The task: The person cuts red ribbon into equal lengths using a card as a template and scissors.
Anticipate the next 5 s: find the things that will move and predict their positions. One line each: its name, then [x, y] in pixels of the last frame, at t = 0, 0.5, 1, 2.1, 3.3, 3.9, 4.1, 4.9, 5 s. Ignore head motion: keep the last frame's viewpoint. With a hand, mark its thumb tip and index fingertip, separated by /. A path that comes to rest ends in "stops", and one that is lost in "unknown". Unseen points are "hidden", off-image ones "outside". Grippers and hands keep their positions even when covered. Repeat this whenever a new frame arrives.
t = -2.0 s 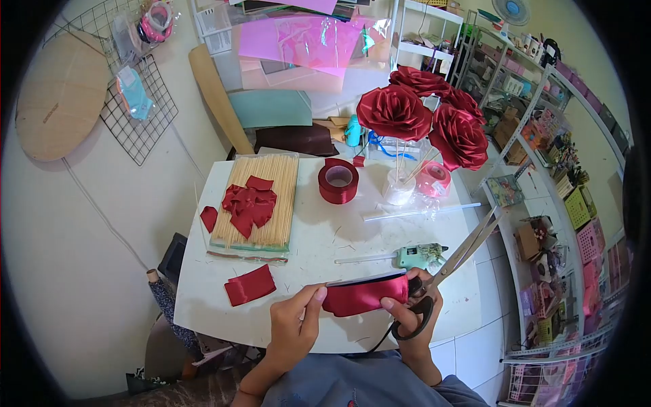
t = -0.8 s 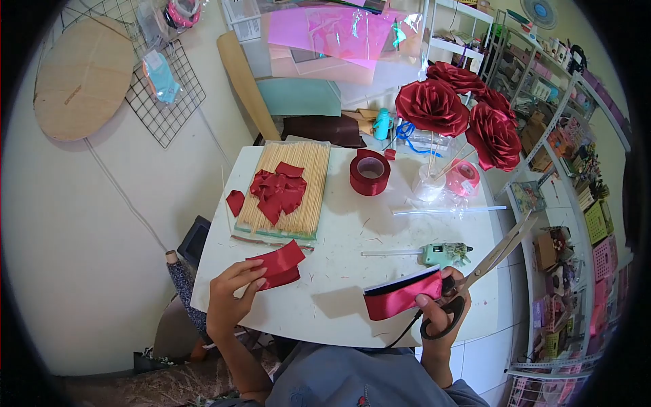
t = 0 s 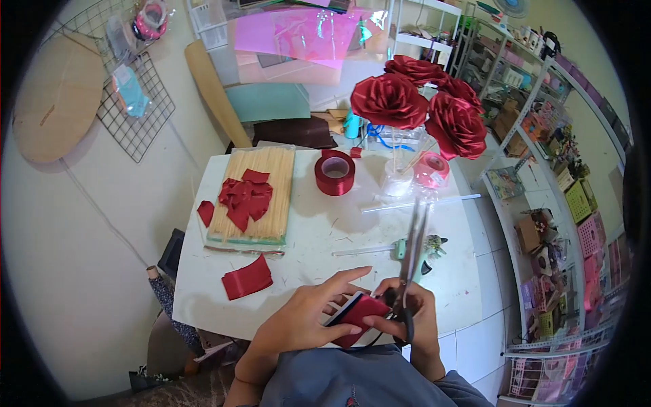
black-handled scissors: [405, 285] [422, 277] [417, 278] [371, 318] [373, 309] stops
plastic template card: [348, 308] [353, 271] [349, 285] [304, 240] hidden hidden hidden hidden hidden
layered red satin ribbon: [360, 318] [342, 283] [345, 297] [320, 260] [322, 253] [321, 252] [323, 251] [323, 253] [320, 256]
left hand: [362, 329]/[366, 276] [347, 284]/[335, 250] [324, 291]/[318, 265] [299, 267]/[298, 249] [298, 254]/[294, 235] [298, 256]/[277, 228] [299, 258]/[277, 234] [302, 260]/[279, 235] [300, 262]/[273, 235]
right hand: [365, 318]/[376, 291] [371, 307]/[386, 278] [377, 304]/[391, 278] [406, 344]/[341, 340] [407, 338]/[339, 321] [407, 328]/[338, 316] [406, 327]/[338, 315] [405, 330]/[339, 314] [403, 332]/[340, 314]

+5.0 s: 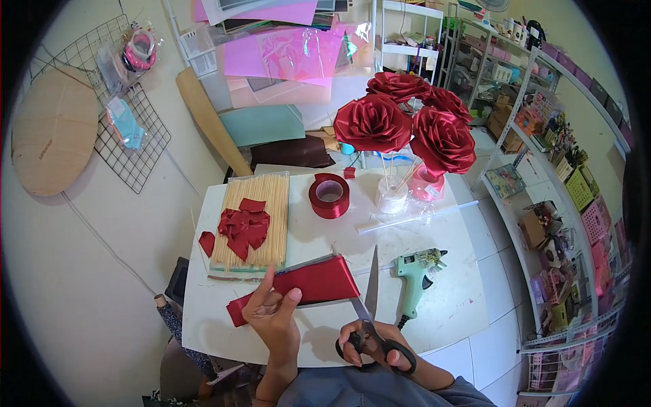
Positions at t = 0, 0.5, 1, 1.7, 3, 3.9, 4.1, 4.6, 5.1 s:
black-handled scissors: [368, 327] [455, 301] [453, 305] [425, 302] [371, 329] [375, 334] [377, 334] [378, 340] [381, 334]
plastic template card: hidden [330, 304] [373, 304] hidden hidden [322, 275] [324, 277] stops
layered red satin ribbon: [317, 282] [333, 306] [371, 316] [319, 283] [325, 289] [327, 293] [330, 295] stops
left hand: [297, 289]/[270, 265] [305, 323]/[281, 323] [351, 320]/[342, 286] [289, 275]/[300, 261] [293, 288]/[299, 268] [292, 291]/[299, 269] [293, 288]/[302, 273] [291, 290]/[303, 278] [297, 294]/[305, 275]
right hand: [399, 352]/[340, 336] [410, 340]/[422, 295] [395, 321]/[426, 294] [399, 337]/[396, 302] [408, 350]/[339, 344] [403, 362]/[351, 350] [390, 367]/[351, 352] [420, 363]/[349, 359] [413, 362]/[353, 356]

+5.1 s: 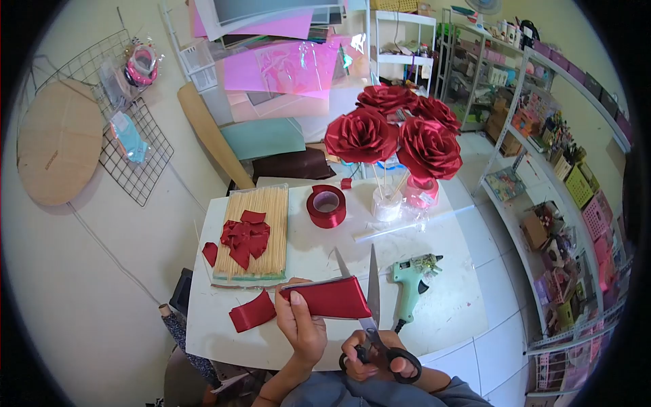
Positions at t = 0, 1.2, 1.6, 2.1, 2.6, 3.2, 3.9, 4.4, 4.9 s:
black-handled scissors: [372, 335] [375, 328] [379, 325] [381, 327] [386, 328] [384, 322] [378, 316] [399, 308] [418, 262]
plastic template card: [321, 283] [333, 286] [334, 284] [337, 287] [341, 292] hidden hidden hidden [259, 313]
layered red satin ribbon: [327, 299] [337, 301] [338, 300] [342, 303] [346, 307] [342, 304] [334, 299] [334, 294] [254, 296]
left hand: [292, 297]/[300, 280] [304, 291]/[317, 287] [304, 293]/[315, 285] [310, 293]/[319, 291] [314, 297]/[323, 295] [309, 293]/[317, 293] [304, 288]/[314, 284] [300, 284]/[312, 278] [231, 295]/[235, 278]
right hand: [403, 361]/[347, 357] [403, 355]/[346, 346] [414, 344]/[351, 348] [413, 347]/[355, 349] [420, 347]/[355, 351] [411, 339]/[350, 352] [404, 335]/[350, 351] [425, 328]/[377, 340] [422, 283]/[437, 266]

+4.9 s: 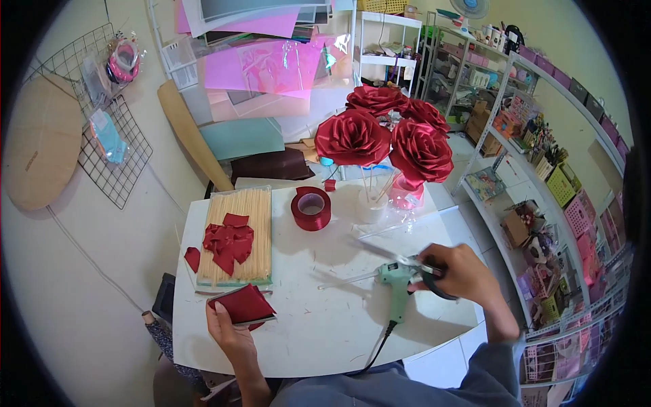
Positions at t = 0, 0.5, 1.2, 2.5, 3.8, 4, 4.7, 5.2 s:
black-handled scissors: [409, 264] [349, 220] [334, 230] stops
plastic template card: [249, 322] [244, 335] [251, 337] [323, 328] hidden hidden [337, 329] [318, 350]
layered red satin ribbon: [243, 304] [240, 320] [249, 323] [323, 314] [327, 334] [334, 330] [372, 320] [330, 324]
stack of red ribbon pieces: hidden hidden hidden hidden [304, 344] [302, 336] [251, 322] [235, 325]
left hand: [219, 305]/[222, 286] [212, 320]/[216, 299] [220, 320]/[224, 301] [293, 312]/[303, 300] [309, 323]/[322, 308] [304, 334]/[312, 310] [246, 316]/[254, 298] [301, 334]/[334, 332]
right hand: [414, 285]/[428, 267] [331, 232]/[357, 231] [330, 242]/[341, 241] [328, 325]/[333, 310] [355, 352]/[334, 337] [361, 345]/[339, 330] [349, 337]/[344, 323] [328, 355]/[322, 328]

